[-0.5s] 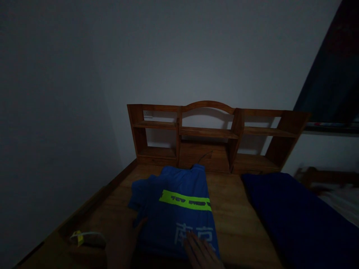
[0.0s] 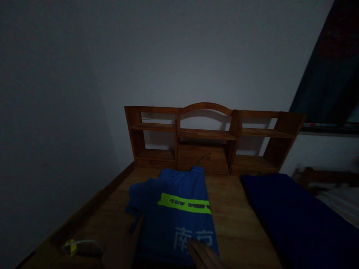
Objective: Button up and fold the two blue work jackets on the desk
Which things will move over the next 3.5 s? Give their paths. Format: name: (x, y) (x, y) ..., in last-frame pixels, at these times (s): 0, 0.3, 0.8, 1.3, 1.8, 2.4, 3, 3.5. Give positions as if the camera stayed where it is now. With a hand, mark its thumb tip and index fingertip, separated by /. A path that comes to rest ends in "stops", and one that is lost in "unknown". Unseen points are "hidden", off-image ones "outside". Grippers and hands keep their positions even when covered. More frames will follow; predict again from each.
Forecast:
left hand: (137, 234)/(139, 220) (155, 214)/(156, 202) (200, 222)/(203, 207) (199, 222)/(202, 208) (198, 221)/(200, 210) (199, 222)/(200, 208) (152, 220)/(149, 213) (138, 231)/(132, 228)

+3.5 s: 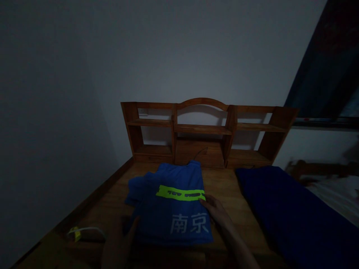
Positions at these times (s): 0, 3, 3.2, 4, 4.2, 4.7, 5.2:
blue shirt with neon yellow stripe: (170, 203) (316, 220) (315, 220) (302, 207) stops
left hand: (136, 218)/(131, 216) (323, 257)/outside (309, 233)/(304, 252) (256, 193)/(255, 182) (251, 189)/(251, 179) (239, 181)/(239, 184) (237, 183)/(239, 183)

